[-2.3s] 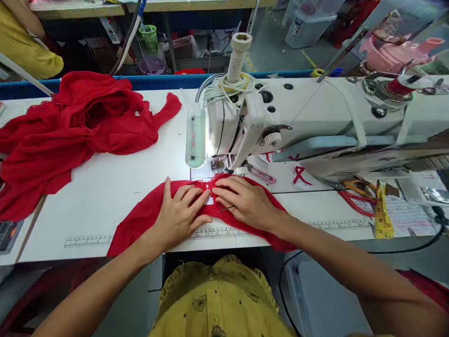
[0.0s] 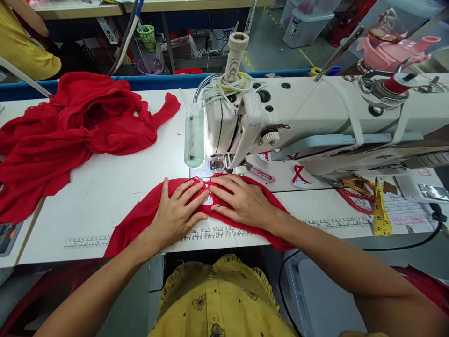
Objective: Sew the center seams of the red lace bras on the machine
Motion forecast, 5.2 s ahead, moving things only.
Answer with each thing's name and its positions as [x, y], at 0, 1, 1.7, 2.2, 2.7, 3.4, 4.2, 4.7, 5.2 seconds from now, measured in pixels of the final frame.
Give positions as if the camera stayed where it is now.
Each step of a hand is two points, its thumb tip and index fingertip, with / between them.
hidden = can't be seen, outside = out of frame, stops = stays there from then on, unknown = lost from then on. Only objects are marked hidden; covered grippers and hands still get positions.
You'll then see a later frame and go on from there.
red lace bra: [208, 200] [209, 201] [211, 201] [211, 205] [212, 211] [213, 210] [216, 211] stops
pink thread snips: [260, 173] [260, 173] [260, 173] [260, 173] [260, 173] [260, 173] [258, 172] [255, 183] [233, 209]
thin metal awl: hidden hidden [226, 197] [229, 210] [234, 228] [226, 242] hidden hidden [249, 229]
right hand: [214, 206]/[209, 189] [214, 207]/[209, 188] [230, 185]/[225, 173] [223, 224]/[222, 219] [224, 210]/[220, 206] [219, 213]/[215, 215] [266, 176]/[264, 170] [271, 193]/[257, 185] [236, 215]/[235, 201]

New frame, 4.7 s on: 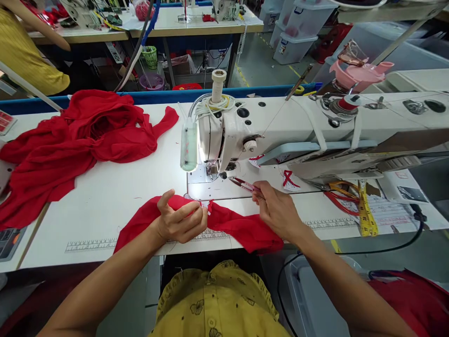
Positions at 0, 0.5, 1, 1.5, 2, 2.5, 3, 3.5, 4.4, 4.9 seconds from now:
pink thread snips: [246, 186] [226, 210] [226, 211] [226, 211] [226, 212] [226, 213] stops
thin metal awl: hidden [241, 229] [240, 231] [239, 234] [240, 236] [240, 238] [240, 238] [239, 238] [235, 241] [235, 240]
right hand: [261, 196]/[248, 188] [229, 216]/[229, 203] [229, 216]/[229, 205] [228, 217]/[228, 204] stops

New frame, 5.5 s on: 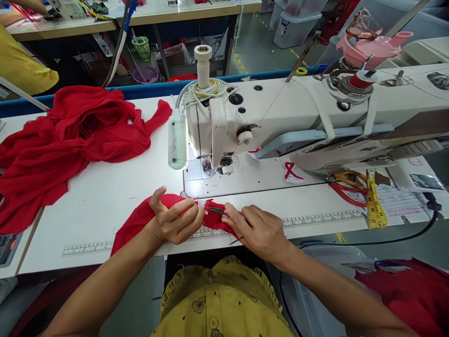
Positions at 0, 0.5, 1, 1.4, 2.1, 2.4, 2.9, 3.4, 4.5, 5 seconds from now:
red lace bra: [208, 216] [209, 216] [208, 216] [208, 215] [208, 212] [203, 202] [210, 201] stops
pink thread snips: [224, 213] [224, 213] [223, 214] [222, 211] [228, 196] [241, 180] [249, 184] stops
thin metal awl: [236, 240] [237, 240] [233, 241] [229, 237] [227, 208] [226, 196] [224, 178] [218, 180] [219, 176] [220, 176]
left hand: [197, 209]/[204, 215] [198, 210]/[203, 218] [198, 208]/[204, 217] [195, 208]/[205, 216] [194, 206]/[203, 210] [197, 188]/[200, 189] [206, 192]/[203, 198] [205, 191]/[200, 198] [204, 188]/[205, 193] [204, 188]/[205, 193]
right hand: [225, 218]/[227, 205] [225, 219]/[227, 206] [223, 219]/[225, 206] [222, 216]/[226, 206] [225, 202]/[228, 190] [237, 191]/[240, 175] [218, 182]/[216, 191] [215, 190]/[223, 194] [215, 189]/[224, 193] [212, 189]/[217, 192]

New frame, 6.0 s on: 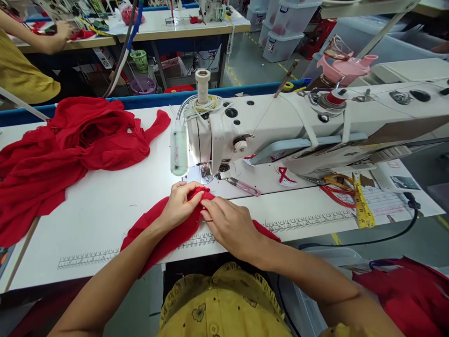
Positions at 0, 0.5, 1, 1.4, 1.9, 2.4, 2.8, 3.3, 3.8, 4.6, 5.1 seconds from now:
red lace bra: [199, 208] [195, 207] [206, 205] [208, 205] [207, 208] [207, 208] [206, 206] [190, 214] [185, 225] [201, 239] [192, 245]
thin metal awl: [206, 221] [204, 226] hidden hidden hidden hidden hidden [211, 205] hidden hidden hidden
left hand: [202, 191]/[206, 194] [201, 190]/[206, 189] [205, 191]/[206, 194] [205, 195]/[204, 198] [203, 196]/[199, 202] [202, 195]/[195, 202] [203, 192]/[201, 199] [184, 199]/[190, 195] [165, 209]/[168, 200] [194, 218]/[200, 217] [183, 216]/[184, 224]
right hand: [206, 212]/[204, 208] [205, 212]/[197, 206] [216, 195]/[214, 195] [216, 189]/[214, 192] [214, 189]/[219, 197] [213, 187]/[219, 195] [213, 198]/[217, 194] [204, 206]/[198, 200] [206, 204]/[198, 205] [218, 214]/[212, 220] [203, 227]/[208, 234]

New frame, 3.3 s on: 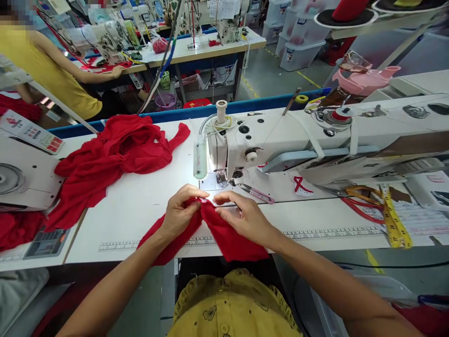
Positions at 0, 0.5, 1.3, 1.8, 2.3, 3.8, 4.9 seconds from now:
red lace bra: [207, 213] [202, 223] [217, 236] [208, 241] [124, 184] [175, 177] [176, 178]
left hand: [202, 200]/[208, 197] [187, 208]/[189, 200] [211, 217]/[216, 216] [201, 215]/[202, 223] [160, 206]/[167, 205] [213, 193]/[217, 195] [206, 193]/[220, 185]
right hand: [219, 208]/[215, 202] [221, 206]/[214, 207] [232, 215]/[227, 221] [219, 226]/[223, 233] [170, 179]/[158, 182] [240, 195]/[220, 186] [236, 197]/[221, 189]

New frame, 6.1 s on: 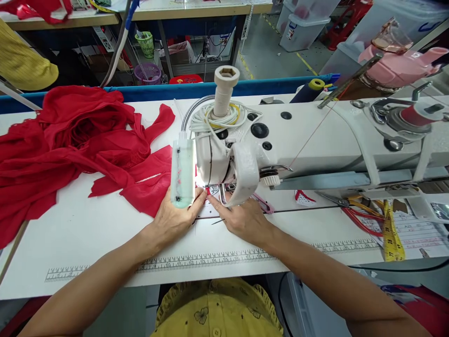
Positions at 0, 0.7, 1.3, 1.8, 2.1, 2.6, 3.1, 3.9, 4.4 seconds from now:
red lace bra: [151, 183] [149, 182] [148, 181] [147, 179] [147, 179] [145, 180] [138, 191] [207, 259] [212, 230]
thin metal awl: [218, 222] hidden hidden hidden hidden [229, 206] hidden hidden hidden
right hand: [227, 204]/[210, 194] [226, 203]/[210, 191] [224, 202]/[210, 191] [223, 202]/[214, 198] [235, 193]/[228, 195] [233, 193]/[226, 193] [223, 208]/[225, 209] [261, 252]/[261, 235] [230, 227]/[222, 222]

